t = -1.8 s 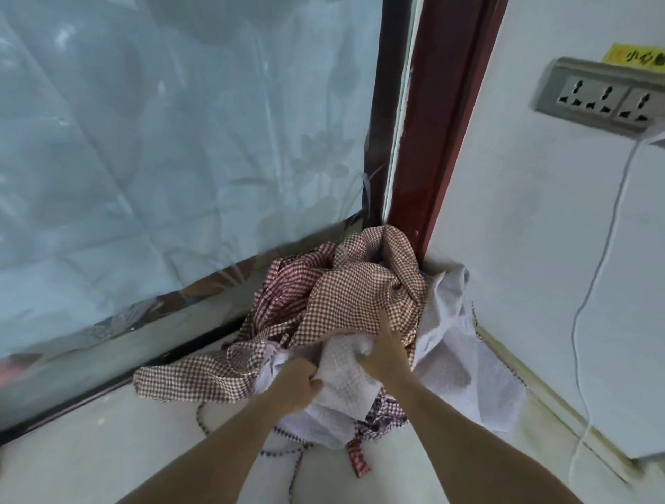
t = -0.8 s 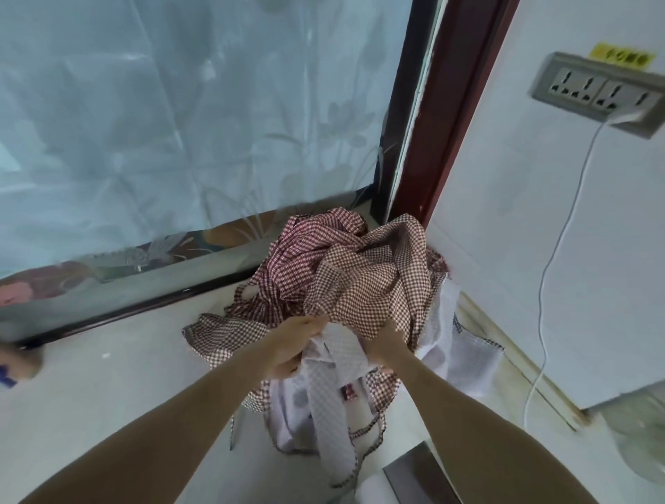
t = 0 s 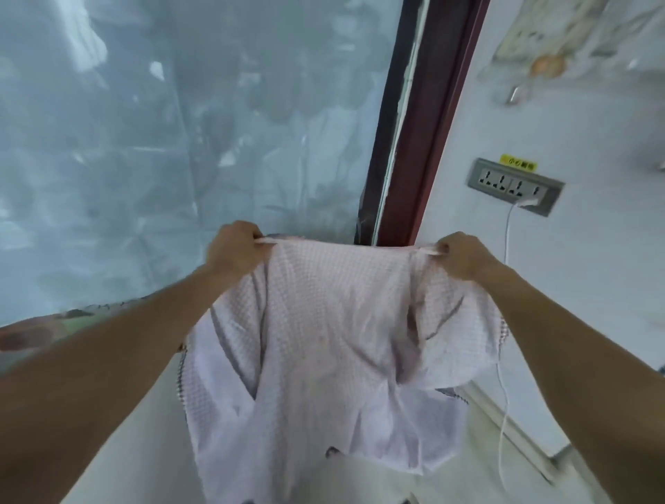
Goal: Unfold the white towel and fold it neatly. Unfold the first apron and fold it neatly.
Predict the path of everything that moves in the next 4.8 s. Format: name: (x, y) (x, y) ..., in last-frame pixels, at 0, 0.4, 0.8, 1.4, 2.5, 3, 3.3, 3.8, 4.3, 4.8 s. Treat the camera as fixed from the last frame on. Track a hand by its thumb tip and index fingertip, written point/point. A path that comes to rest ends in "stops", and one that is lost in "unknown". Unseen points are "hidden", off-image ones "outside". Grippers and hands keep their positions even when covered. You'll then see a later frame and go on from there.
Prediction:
brown checkered apron with white lining and bear patch: (332, 348) (342, 278) (362, 320) (353, 408) (328, 418) (325, 424) (336, 421) (344, 351) (336, 321) (327, 320)
left hand: (268, 242)/(262, 246) (235, 122)/(233, 121) (298, 211)/(293, 226) (295, 322)/(292, 336) (336, 402)/(331, 415) (324, 405)/(331, 410) (295, 383)/(298, 392) (289, 249)/(298, 246) (280, 176)/(301, 175) (269, 208)/(276, 209)
right hand: (437, 259)/(438, 267) (503, 159)/(500, 152) (462, 244)/(462, 242) (440, 338)/(451, 348) (356, 384)/(347, 402) (373, 387)/(380, 379) (381, 345)/(380, 341) (410, 232)/(400, 242) (397, 227)/(389, 220) (424, 179)/(419, 185)

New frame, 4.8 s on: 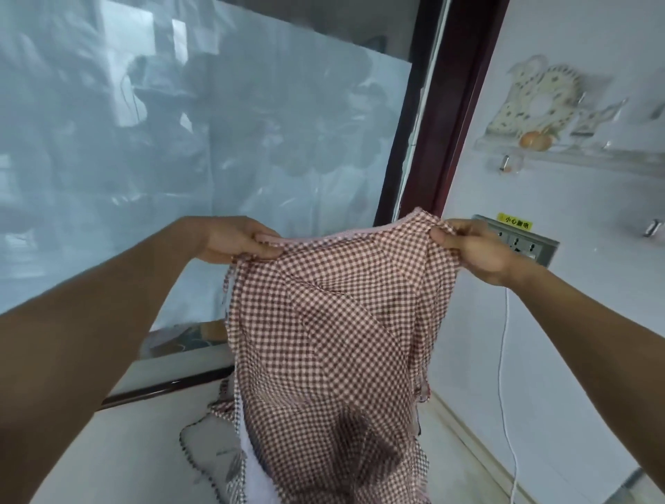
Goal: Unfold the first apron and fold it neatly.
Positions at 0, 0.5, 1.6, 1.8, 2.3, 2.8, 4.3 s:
brown checkered apron with white lining and bear patch: (332, 364) (343, 304) (374, 362) (374, 377) (388, 434) (381, 455) (348, 503)
left hand: (284, 254)/(289, 255) (239, 128)/(244, 138) (383, 248)/(375, 243) (399, 267)/(399, 257) (327, 269)/(322, 278) (400, 388)/(396, 389) (321, 416)/(322, 413)
right hand: (425, 236)/(421, 239) (400, 243)/(394, 232) (407, 268)/(413, 249) (383, 278)/(386, 268) (420, 328)/(423, 329) (426, 327)/(422, 328) (356, 419)/(355, 419)

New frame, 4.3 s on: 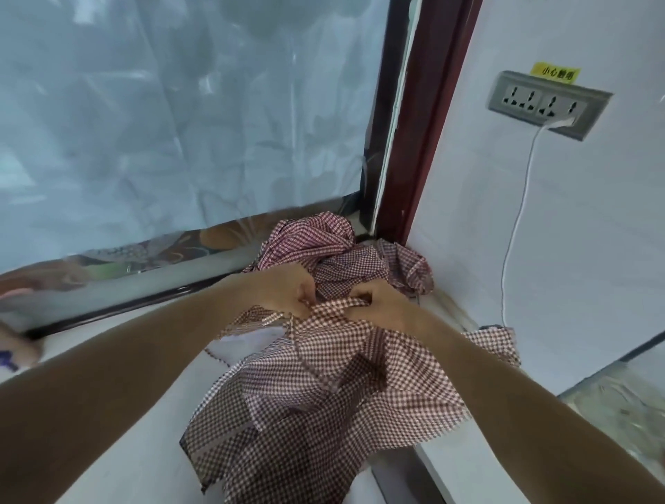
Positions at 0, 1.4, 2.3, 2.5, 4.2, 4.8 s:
brown checkered apron with white lining and bear patch: (338, 385) (346, 389) (358, 345) (353, 351) (370, 373) (365, 371)
left hand: (310, 313)/(311, 310) (343, 310)/(334, 316) (248, 269)/(251, 268) (272, 261)/(274, 261) (303, 268)/(294, 244) (321, 310)/(309, 303)
right hand: (345, 314)/(344, 314) (373, 306)/(386, 316) (449, 262)/(454, 262) (366, 280)/(380, 239) (392, 291)/(386, 288) (376, 281)/(381, 284)

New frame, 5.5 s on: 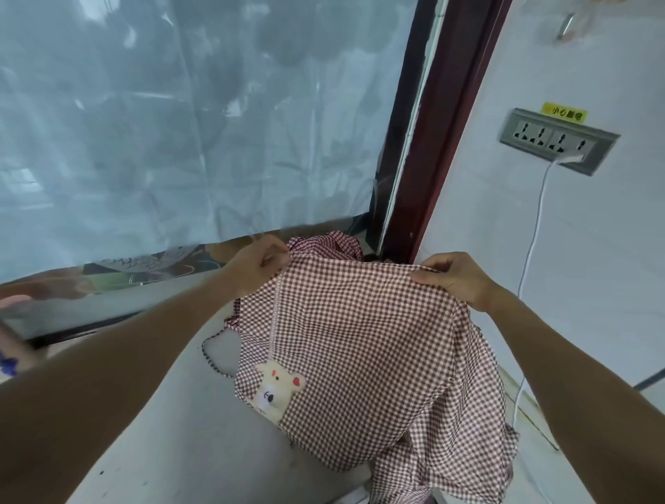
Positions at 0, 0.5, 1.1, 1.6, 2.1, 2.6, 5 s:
brown checkered apron with white lining and bear patch: (374, 364) (376, 368) (365, 364) (349, 365) (353, 370) (351, 372) (297, 400)
left hand: (288, 258)/(287, 254) (278, 288)/(273, 290) (255, 255)/(257, 250) (201, 222)/(204, 218) unknown
right hand: (412, 275)/(412, 275) (416, 273)/(415, 271) (410, 271)/(411, 272) (413, 346)/(417, 352) (442, 327)/(444, 323) (452, 322)/(448, 324) (323, 280)/(323, 284)

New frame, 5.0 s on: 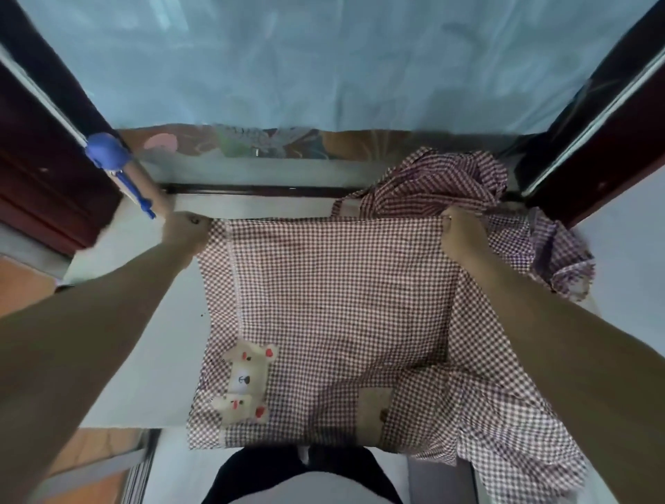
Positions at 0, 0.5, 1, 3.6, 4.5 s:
brown checkered apron with white lining and bear patch: (369, 338) (345, 308) (344, 304) (391, 302) (472, 303)
right hand: (445, 221)/(443, 225) (411, 201)/(408, 204) (399, 208)/(398, 205) (547, 223)/(563, 223) (626, 239)/(639, 236)

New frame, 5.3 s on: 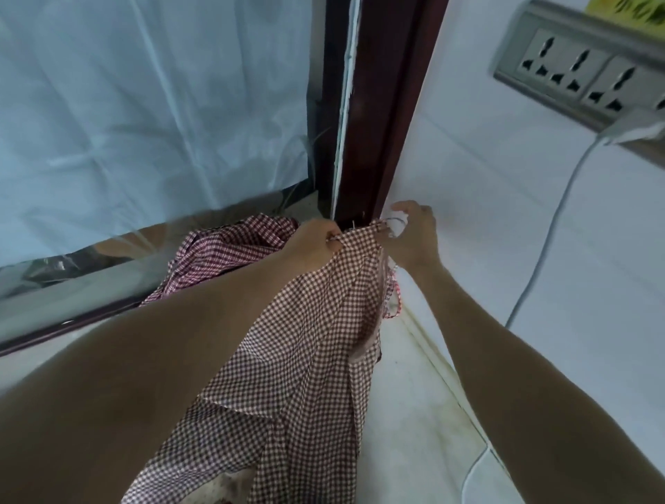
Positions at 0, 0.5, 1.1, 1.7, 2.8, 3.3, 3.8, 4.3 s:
brown checkered apron with white lining and bear patch: (286, 385) (272, 408) (268, 423) (256, 423) (236, 410) (220, 423) (246, 427) (248, 431)
left hand: (337, 239)/(339, 241) (340, 299)/(336, 305) (313, 363)/(311, 325) (266, 327)/(263, 307) (222, 325)/(221, 311) (289, 373)/(287, 345) (296, 369)/(286, 341) (294, 369)/(285, 342)
right hand: (383, 234)/(390, 213) (359, 349)/(375, 334) (434, 399)/(446, 383) (331, 308)/(325, 286) (335, 269)/(346, 280) (325, 277)/(330, 271) (352, 416)/(368, 404) (348, 417)/(347, 404)

